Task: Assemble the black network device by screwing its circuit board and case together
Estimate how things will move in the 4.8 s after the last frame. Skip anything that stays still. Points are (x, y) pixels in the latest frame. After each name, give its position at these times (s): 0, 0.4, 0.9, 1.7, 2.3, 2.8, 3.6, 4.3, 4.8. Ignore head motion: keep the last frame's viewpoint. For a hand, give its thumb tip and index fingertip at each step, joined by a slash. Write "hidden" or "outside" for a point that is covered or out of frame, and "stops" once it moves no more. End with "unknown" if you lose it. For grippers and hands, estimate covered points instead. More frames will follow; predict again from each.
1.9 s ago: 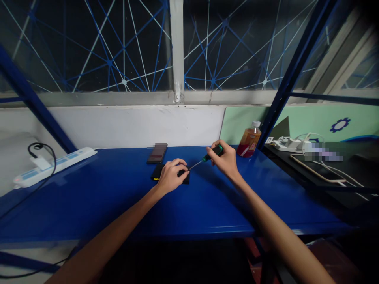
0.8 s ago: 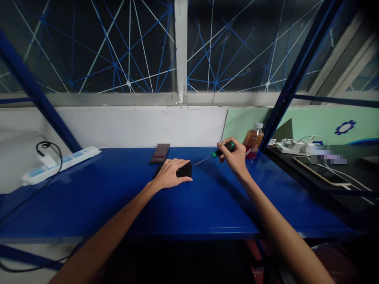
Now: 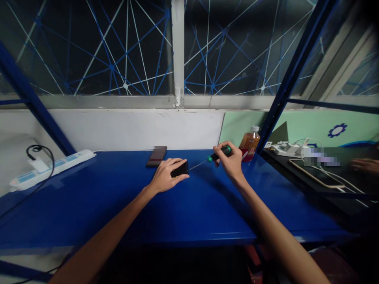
right hand: (215, 147)/(218, 150) (216, 147)/(217, 148) (215, 147)/(218, 143) stops

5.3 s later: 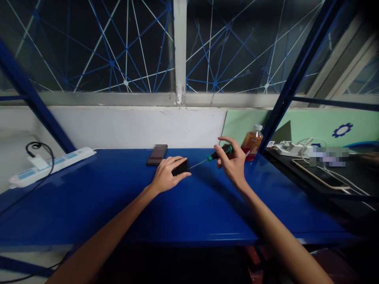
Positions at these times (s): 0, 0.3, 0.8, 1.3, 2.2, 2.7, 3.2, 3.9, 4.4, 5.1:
black network device: (172, 168) (172, 167) (172, 168) (172, 167) (174, 169) (175, 171) (175, 172) stops
left hand: (190, 174)/(189, 158) (190, 173)/(188, 158) (190, 173)/(188, 158) (189, 174)/(187, 159) (191, 176)/(190, 160) (192, 178)/(191, 161) (193, 181)/(193, 163) (195, 186)/(196, 167) stops
right hand: (216, 147)/(219, 139) (215, 148)/(220, 139) (212, 149)/(220, 139) (213, 150)/(219, 139) (215, 146)/(223, 140) (216, 145)/(224, 140) (216, 144)/(224, 141) (214, 147)/(222, 145) (212, 149)/(220, 150) (214, 147)/(221, 150)

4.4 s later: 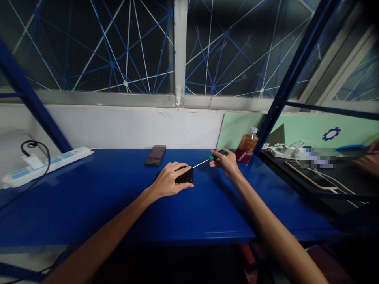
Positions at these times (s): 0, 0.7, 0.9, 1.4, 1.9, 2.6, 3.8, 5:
black network device: (175, 175) (175, 174) (175, 174) (174, 172) (174, 170) (172, 171) (168, 178) (167, 177)
green and black screwdriver: (213, 158) (213, 156) (213, 156) (212, 153) (213, 152) (211, 154) (209, 174) (207, 174)
left hand: (193, 186)/(194, 168) (193, 185)/(193, 166) (193, 184)/(192, 165) (191, 179)/(191, 163) (190, 178)/(190, 161) (190, 179)/(190, 163) (188, 190)/(188, 173) (187, 189)/(187, 173)
right hand: (210, 150)/(217, 151) (211, 148)/(218, 151) (211, 147)/(219, 150) (213, 145)/(221, 144) (215, 145)/(222, 144) (217, 145)/(218, 151) (206, 175)/(214, 178) (203, 175)/(206, 176)

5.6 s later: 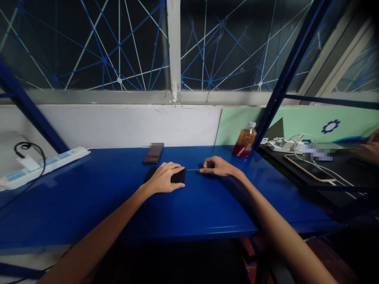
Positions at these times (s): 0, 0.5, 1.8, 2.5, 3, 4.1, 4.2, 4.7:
green and black screwdriver: (206, 170) (207, 170) (207, 169) (207, 169) (207, 169) (208, 168) (209, 167) (214, 161)
right hand: (201, 172)/(206, 171) (202, 177)/(208, 173) (202, 176)/(208, 171) (202, 176)/(207, 171) (202, 174)/(208, 172) (206, 174)/(208, 169) (207, 173)/(208, 168) (211, 165)/(214, 163)

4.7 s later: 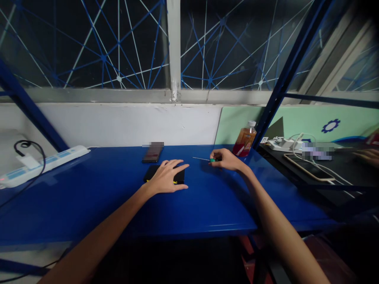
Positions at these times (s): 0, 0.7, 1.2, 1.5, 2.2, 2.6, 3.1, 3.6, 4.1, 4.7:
green and black screwdriver: (213, 160) (205, 169) (205, 170) (205, 168) (206, 171) (206, 171) (206, 173) stops
left hand: (188, 187)/(190, 166) (185, 176)/(184, 160) (184, 175)/(184, 159) (184, 175)/(183, 159) (185, 179)/(183, 163) stops
right hand: (210, 164)/(213, 162) (200, 171)/(212, 174) (200, 172)/(210, 176) (200, 169)/(211, 174) (200, 176)/(208, 174) (203, 177)/(209, 175) (201, 175)/(209, 177) (201, 173)/(206, 176) (200, 171)/(207, 176) (202, 181)/(206, 176)

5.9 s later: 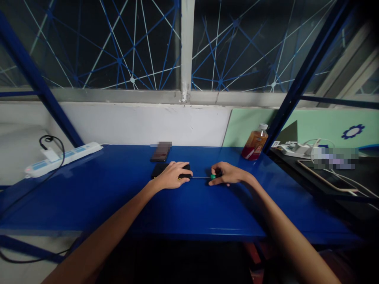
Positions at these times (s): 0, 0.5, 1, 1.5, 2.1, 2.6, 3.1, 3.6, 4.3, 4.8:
black network device: (172, 172) (171, 172) (171, 172) (170, 172) (170, 172) (171, 172) (178, 178) (179, 180) (178, 178) (175, 175)
green and black screwdriver: (214, 177) (213, 176) (215, 175) (222, 167) (224, 164) (224, 164) (222, 165) (221, 165) (216, 167) (215, 167)
left hand: (190, 179)/(193, 177) (190, 179)/(192, 179) (192, 179)/(193, 178) (196, 171)/(195, 172) (201, 171)/(202, 172) (188, 175)/(192, 168) (192, 177)/(191, 166) (187, 171)/(183, 167) (190, 183)/(193, 173) (194, 196)/(191, 172)
right hand: (210, 185)/(215, 180) (209, 182)/(217, 181) (211, 183)/(217, 176) (217, 172)/(225, 169) (218, 168)/(227, 166) (218, 168)/(227, 166) (215, 169)/(224, 168) (216, 170)/(223, 168) (208, 168)/(223, 173) (208, 166)/(224, 172)

